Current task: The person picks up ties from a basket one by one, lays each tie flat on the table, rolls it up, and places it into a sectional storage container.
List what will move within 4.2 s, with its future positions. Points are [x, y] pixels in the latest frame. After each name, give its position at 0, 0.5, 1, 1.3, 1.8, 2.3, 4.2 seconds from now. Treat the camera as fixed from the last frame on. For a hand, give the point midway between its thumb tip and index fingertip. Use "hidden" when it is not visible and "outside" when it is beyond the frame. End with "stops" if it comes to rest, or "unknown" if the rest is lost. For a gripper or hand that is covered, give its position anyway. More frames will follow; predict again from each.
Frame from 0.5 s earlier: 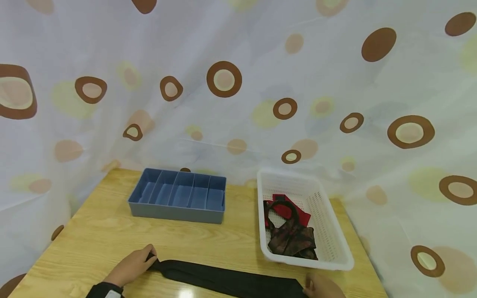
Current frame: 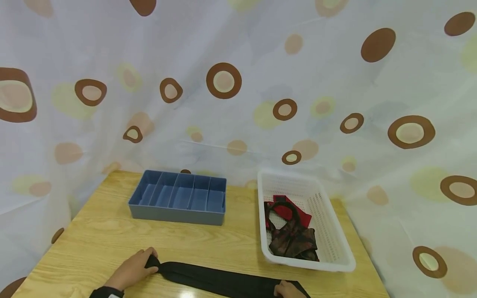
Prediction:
black tie: [227, 282] [225, 282] [240, 283] [239, 281] [244, 282] [250, 284] [255, 283]
left hand: [168, 260] [173, 258] [181, 262] [179, 262] [193, 264] [205, 259] [219, 264]

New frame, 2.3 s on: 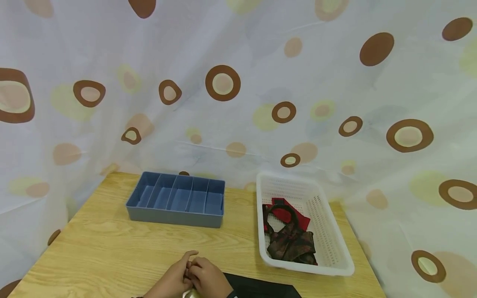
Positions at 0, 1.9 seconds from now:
left hand: [203, 262] [217, 266]
right hand: [195, 271] [223, 278]

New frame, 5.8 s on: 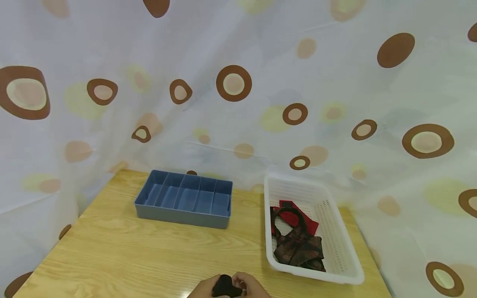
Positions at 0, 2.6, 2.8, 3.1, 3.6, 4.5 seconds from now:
black tie: [225, 286] [201, 207] stops
red tie: [295, 218] [295, 218] [295, 218] [295, 218] [290, 211] [276, 193]
left hand: [236, 283] [208, 253] [213, 257] [216, 259] [215, 262] [240, 224]

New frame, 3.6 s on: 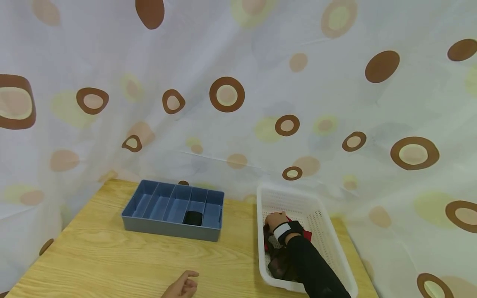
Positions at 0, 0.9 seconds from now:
red tie: [278, 221] [266, 209]
left hand: [206, 276] [232, 236]

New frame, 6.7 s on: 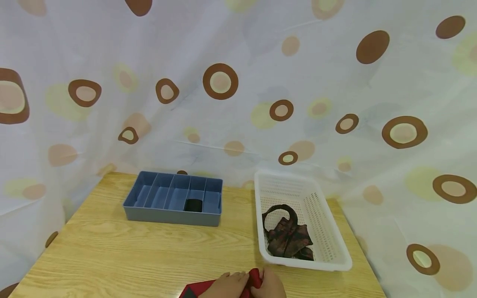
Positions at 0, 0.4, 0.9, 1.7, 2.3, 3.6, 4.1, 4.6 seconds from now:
red tie: [242, 286] [241, 282] [242, 281] [229, 272] [229, 282] [216, 271] [219, 271] [218, 261]
left hand: [254, 283] [246, 276] unknown
right hand: [261, 278] [244, 279] [249, 273] [238, 265] [236, 273] [229, 267] [227, 271] [224, 259]

